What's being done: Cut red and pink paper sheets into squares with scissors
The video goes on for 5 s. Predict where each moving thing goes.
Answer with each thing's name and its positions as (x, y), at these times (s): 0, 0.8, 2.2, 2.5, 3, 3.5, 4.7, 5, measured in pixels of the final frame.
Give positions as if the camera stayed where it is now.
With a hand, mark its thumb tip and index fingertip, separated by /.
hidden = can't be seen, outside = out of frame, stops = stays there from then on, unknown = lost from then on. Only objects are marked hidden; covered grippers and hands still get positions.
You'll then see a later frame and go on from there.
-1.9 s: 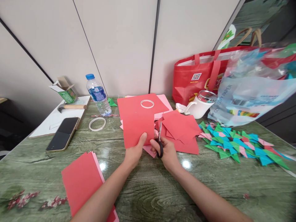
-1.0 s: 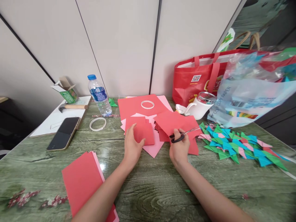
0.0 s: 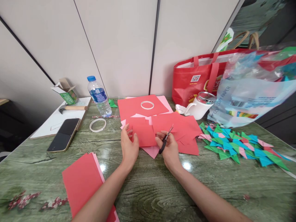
black-handled scissors: (165, 141) (167, 139) (168, 136) (172, 135) (151, 154) (148, 157) (149, 155) (149, 155)
red paper square: (140, 131) (134, 123) hidden hidden hidden hidden hidden hidden
creased red paper sheet: (165, 125) (148, 136) (146, 134) (144, 131) (127, 121) (131, 125) (133, 128) (133, 128)
left hand: (135, 134)/(130, 125) (142, 133)/(135, 127) (127, 124)/(137, 122) (141, 131)/(139, 126) (128, 125)/(122, 118) (135, 130)/(135, 130) (138, 136)/(136, 136) (138, 134)/(136, 135)
right hand: (156, 138)/(161, 133) (158, 138)/(163, 133) (160, 136)/(164, 129) (163, 134)/(167, 127) (143, 156)/(143, 149) (140, 168)/(141, 157) (141, 164)/(143, 154) (141, 164)/(141, 154)

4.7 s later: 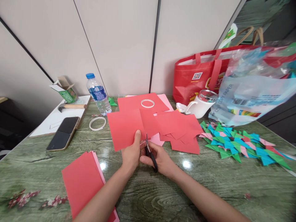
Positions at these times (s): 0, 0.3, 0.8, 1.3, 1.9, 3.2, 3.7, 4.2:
right hand: (141, 163)/(143, 153) (141, 164)/(141, 153) (141, 163)/(141, 153) (140, 160)/(141, 153) (140, 159)/(141, 153) stops

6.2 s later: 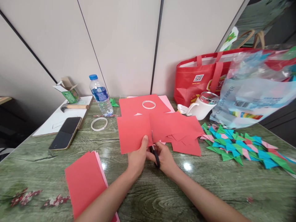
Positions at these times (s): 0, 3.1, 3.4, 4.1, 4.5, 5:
black-handled scissors: (154, 152) (156, 151) (157, 153) (172, 137) (165, 140) (174, 142)
creased red paper sheet: (141, 131) hidden (119, 120) (142, 131) (147, 132) (165, 124)
right hand: (143, 155)/(147, 149) (145, 151)/(149, 152) (147, 153)/(147, 149) (168, 133)/(165, 132) (156, 139)/(157, 140) (174, 132)/(175, 144)

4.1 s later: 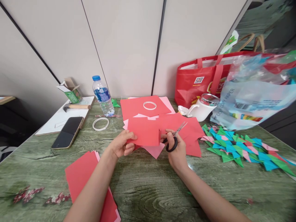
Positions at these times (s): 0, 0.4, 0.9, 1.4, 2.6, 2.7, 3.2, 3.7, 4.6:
black-handled scissors: (173, 137) (166, 140) (175, 142) (172, 147) (167, 144) (165, 144) (153, 152) stops
creased red paper sheet: (143, 131) (148, 133) (166, 124) (158, 124) (151, 126) (150, 129) (131, 120) (140, 125) hidden
left hand: (137, 138)/(131, 142) (141, 133)/(135, 144) (141, 132)/(144, 123) (149, 137)/(146, 122) (151, 139)/(151, 129) (151, 138)/(148, 131) (137, 125)/(131, 116) (144, 130)/(145, 127) unknown
right hand: (168, 134)/(166, 132) (157, 140)/(158, 140) (174, 133)/(176, 144) (165, 136)/(169, 145) (163, 135)/(164, 136) (161, 136)/(163, 138) (145, 154)/(144, 148) (144, 161)/(146, 152) (144, 161)/(147, 150)

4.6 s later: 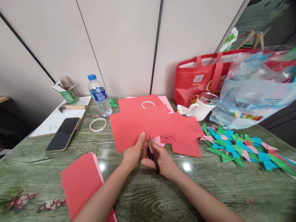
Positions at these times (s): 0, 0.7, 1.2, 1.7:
right hand: (143, 164)/(146, 153) (142, 162)/(145, 152) (142, 158)/(145, 151) (142, 158)/(145, 153)

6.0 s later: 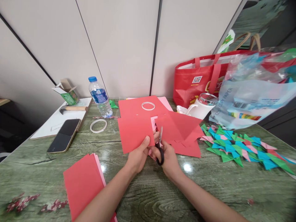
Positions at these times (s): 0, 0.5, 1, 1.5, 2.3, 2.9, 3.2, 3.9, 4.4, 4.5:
black-handled scissors: (160, 148) (162, 142) (182, 138) (161, 135) (173, 130) (186, 124) (183, 129) (178, 133) (179, 131) (180, 129)
creased red paper sheet: (136, 133) (141, 131) (136, 128) (136, 129) (121, 133) (114, 134) stops
red paper square: (180, 126) (174, 128) (184, 122) (193, 126) stops
creased pink paper sheet: hidden (155, 147) (155, 147) (155, 147) (148, 143) (158, 130) (157, 137) (137, 122) (147, 124) (148, 127)
left hand: (151, 137)/(156, 133) (154, 141)/(152, 148) (151, 149)/(156, 138) (157, 165)/(154, 144) (152, 163)/(146, 134) (154, 144)/(135, 121) (152, 142)/(141, 121) (132, 127)/(131, 124) (147, 136)/(148, 134) (148, 137)/(149, 133)
right hand: (151, 145)/(154, 146) (156, 139)/(155, 142) (179, 130)/(179, 132) (155, 133)/(156, 130) unknown

